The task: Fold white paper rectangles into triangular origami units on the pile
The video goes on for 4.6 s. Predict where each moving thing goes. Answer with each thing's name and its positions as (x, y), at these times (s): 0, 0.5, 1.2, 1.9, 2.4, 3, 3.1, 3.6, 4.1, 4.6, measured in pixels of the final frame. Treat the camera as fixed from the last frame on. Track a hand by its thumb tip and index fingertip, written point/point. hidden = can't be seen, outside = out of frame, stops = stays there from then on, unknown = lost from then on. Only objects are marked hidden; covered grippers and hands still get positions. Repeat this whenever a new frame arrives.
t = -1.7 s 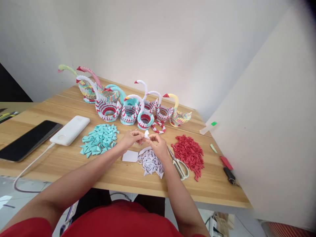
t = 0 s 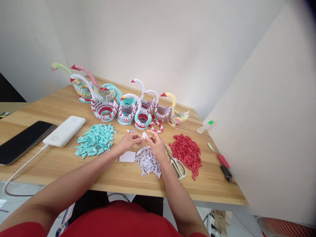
small white folded paper piece: (144, 136) (144, 135) (144, 135) (144, 141) (147, 144) (145, 140) (145, 140) (144, 133) (145, 135) (144, 139)
left hand: (144, 139)/(143, 141) (143, 138)/(142, 141) (143, 138)/(142, 141) (144, 145)/(143, 148) (144, 147)/(143, 148) (144, 143)/(142, 146) (144, 144)/(142, 147) (142, 134)/(140, 139) (144, 138)/(142, 142) (145, 137)/(142, 142)
right hand: (146, 138)/(147, 131) (147, 137)/(148, 138) (145, 137)/(146, 138) (145, 139)/(147, 143) (147, 137)/(150, 144) (145, 139)/(146, 142) (145, 139)/(146, 143) (153, 134)/(148, 137) (148, 137)/(148, 138) (148, 138)/(145, 137)

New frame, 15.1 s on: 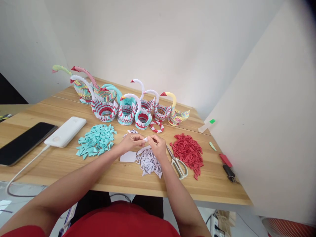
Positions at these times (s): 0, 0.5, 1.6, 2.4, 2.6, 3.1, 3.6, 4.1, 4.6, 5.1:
right hand: (149, 137)/(148, 142) (148, 138)/(148, 143) (149, 138)/(149, 144) (149, 137)/(147, 139) (149, 137)/(147, 140) (148, 138)/(146, 139) (147, 138)/(146, 132) (146, 139)/(145, 133) (149, 138)/(146, 133) (147, 140)/(144, 141)

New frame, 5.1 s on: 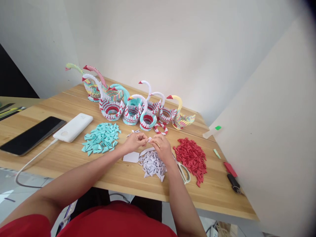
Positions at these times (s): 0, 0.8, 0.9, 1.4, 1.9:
right hand: (152, 141)/(149, 142) (151, 142)/(148, 143) (151, 142)/(148, 143) (152, 141)/(150, 143) (153, 139)/(151, 136)

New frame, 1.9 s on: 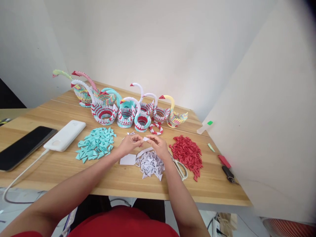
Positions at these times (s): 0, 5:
right hand: (148, 140)/(146, 137) (142, 147)/(136, 144)

